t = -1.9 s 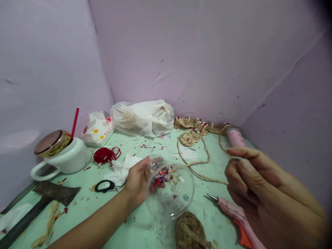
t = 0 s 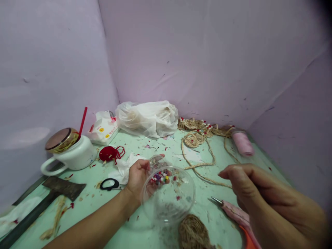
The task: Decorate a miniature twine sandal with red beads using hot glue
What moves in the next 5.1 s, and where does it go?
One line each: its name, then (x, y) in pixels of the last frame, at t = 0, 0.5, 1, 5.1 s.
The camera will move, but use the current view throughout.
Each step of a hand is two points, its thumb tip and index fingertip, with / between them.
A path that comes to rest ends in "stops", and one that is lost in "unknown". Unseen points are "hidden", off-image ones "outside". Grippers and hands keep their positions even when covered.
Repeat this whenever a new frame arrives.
clear plastic cup of colorful beads: (165, 188) (166, 183) (163, 179) hidden
right hand: (231, 169)/(222, 179) (189, 191)/(179, 182) (190, 166)/(179, 172) unknown

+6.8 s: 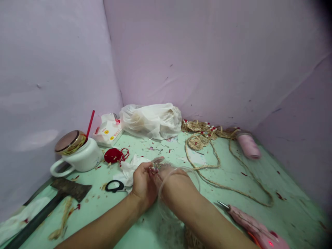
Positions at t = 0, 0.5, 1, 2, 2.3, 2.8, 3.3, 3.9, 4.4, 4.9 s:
clear plastic cup of colorful beads: (167, 181) (167, 180) (164, 173) (147, 139) stops
handful of red and white beads: hidden hidden hidden hidden (195, 149) (221, 219) (212, 212) (218, 220) (222, 223) (241, 228)
left hand: (154, 162)/(162, 157) (155, 163)/(163, 158) (155, 161)/(162, 160) (143, 141)/(139, 134) (143, 140)/(143, 131) (213, 197)/(226, 198) unknown

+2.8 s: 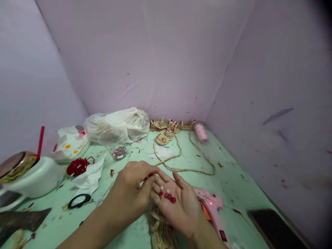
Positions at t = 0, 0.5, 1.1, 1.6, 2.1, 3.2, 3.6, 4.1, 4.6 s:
handful of red and white beads: (168, 195) (166, 192) (167, 197) (169, 198) (177, 195) (167, 201) (168, 200) (169, 199) hidden
right hand: (170, 170)/(157, 167) (171, 167)/(154, 165) (171, 169)/(155, 167) (171, 168)/(155, 167) (178, 166)/(160, 162) (168, 171)/(152, 169) (170, 170)/(154, 168) (170, 169)/(154, 167) (166, 173)/(160, 174)

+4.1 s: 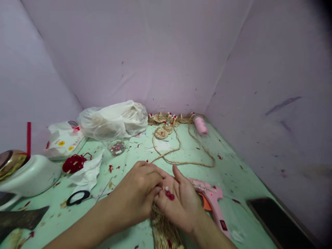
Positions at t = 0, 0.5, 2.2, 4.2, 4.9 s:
pink hot glue gun: (211, 194) (211, 194) (211, 194) (213, 155) (208, 158)
miniature twine sandal: (167, 234) (167, 234) (167, 234) (165, 225) (172, 216)
left hand: (157, 188)/(166, 195) (101, 122)/(104, 124) (141, 195)/(140, 204) (158, 221)/(167, 215) (168, 220)/(174, 219)
right hand: (169, 163)/(153, 162) (166, 167)/(159, 169) unknown

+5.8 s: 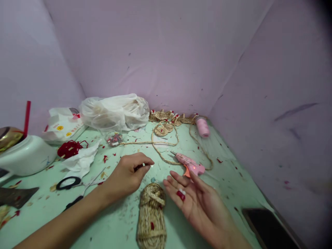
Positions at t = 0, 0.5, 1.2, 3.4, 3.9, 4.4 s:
pink hot glue gun: (191, 165) (191, 165) (192, 170) hidden hidden (210, 199)
small pale blue ornament: (153, 180) (153, 180) hidden (146, 166) stops
left hand: (149, 166)/(156, 168) (152, 165)/(160, 165) (154, 175)/(157, 176) (145, 169)/(146, 165) stops
right hand: (186, 172)/(177, 174) (191, 171)/(181, 172) (196, 169)/(198, 180) unknown

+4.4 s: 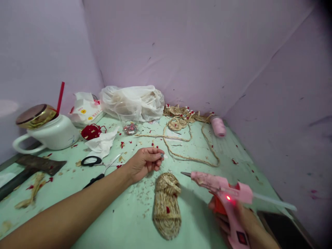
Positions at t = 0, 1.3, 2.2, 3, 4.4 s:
pink hot glue gun: (226, 194) (197, 162) stops
miniature twine sandal: (167, 205) (179, 204) (181, 206) (172, 204) (171, 207)
small pale blue ornament: (162, 156) (174, 172) (179, 182) hidden (173, 182)
left hand: (163, 157)/(163, 154) (179, 174)/(175, 171) (184, 183)/(179, 183) (167, 184)/(177, 184) (163, 180)/(169, 181)
right hand: (231, 199)/(214, 206) (187, 184)/(184, 176) (182, 191)/(179, 176) (180, 190)/(179, 195) (178, 185)/(172, 182)

